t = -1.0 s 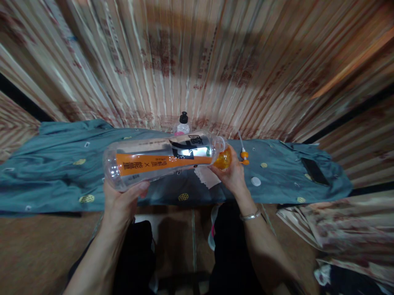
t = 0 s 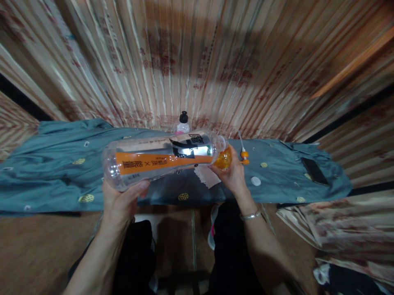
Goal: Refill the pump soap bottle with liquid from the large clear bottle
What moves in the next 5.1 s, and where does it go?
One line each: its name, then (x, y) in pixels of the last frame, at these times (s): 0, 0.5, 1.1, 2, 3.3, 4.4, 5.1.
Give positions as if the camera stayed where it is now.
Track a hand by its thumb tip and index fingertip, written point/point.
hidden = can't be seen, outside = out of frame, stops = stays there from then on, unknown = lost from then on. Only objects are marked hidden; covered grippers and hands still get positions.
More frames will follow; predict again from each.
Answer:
large clear bottle with orange label: (161, 157) (161, 157) (161, 157) (162, 157) (162, 157) (163, 156) (179, 154)
left hand: (154, 179)/(135, 162) (154, 179)/(134, 163) (153, 179)/(138, 164) (155, 180)/(137, 163) (156, 180)/(137, 156) (155, 178)/(135, 159) (164, 174)/(142, 152)
right hand: (207, 165)/(224, 144) (208, 164)/(224, 143) (208, 165)/(224, 143) (207, 165)/(224, 143) (208, 165)/(225, 144) (214, 168)/(226, 144) (218, 166)/(229, 144)

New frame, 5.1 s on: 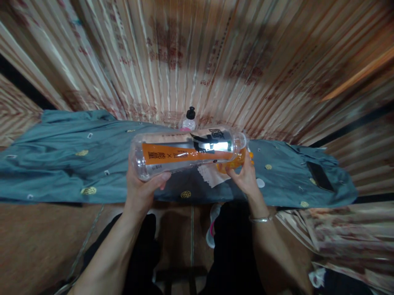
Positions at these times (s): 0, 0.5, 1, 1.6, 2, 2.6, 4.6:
large clear bottle with orange label: (187, 151) (195, 149) (201, 146) (197, 145) (189, 145) (182, 145) (174, 144)
left hand: (171, 171)/(148, 146) (179, 169)/(158, 151) (189, 169)/(165, 144) (187, 165)/(163, 145) (177, 164)/(157, 151) (170, 162)/(153, 148) (160, 159)/(148, 150)
right hand: (223, 165)/(236, 144) (227, 162)/(239, 145) (232, 160)/(239, 146) (230, 159)/(238, 145) (219, 157)/(238, 144) (216, 156)/(235, 144) (214, 159)/(234, 144)

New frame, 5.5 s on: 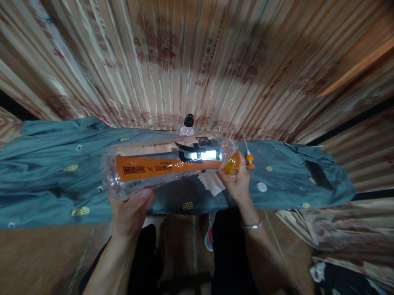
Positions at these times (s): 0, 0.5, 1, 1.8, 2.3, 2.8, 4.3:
left hand: (152, 186)/(130, 166) (151, 187)/(127, 162) (152, 187)/(129, 165) (152, 187)/(132, 178) (153, 187)/(129, 162) (151, 187)/(126, 163) (157, 184)/(132, 163)

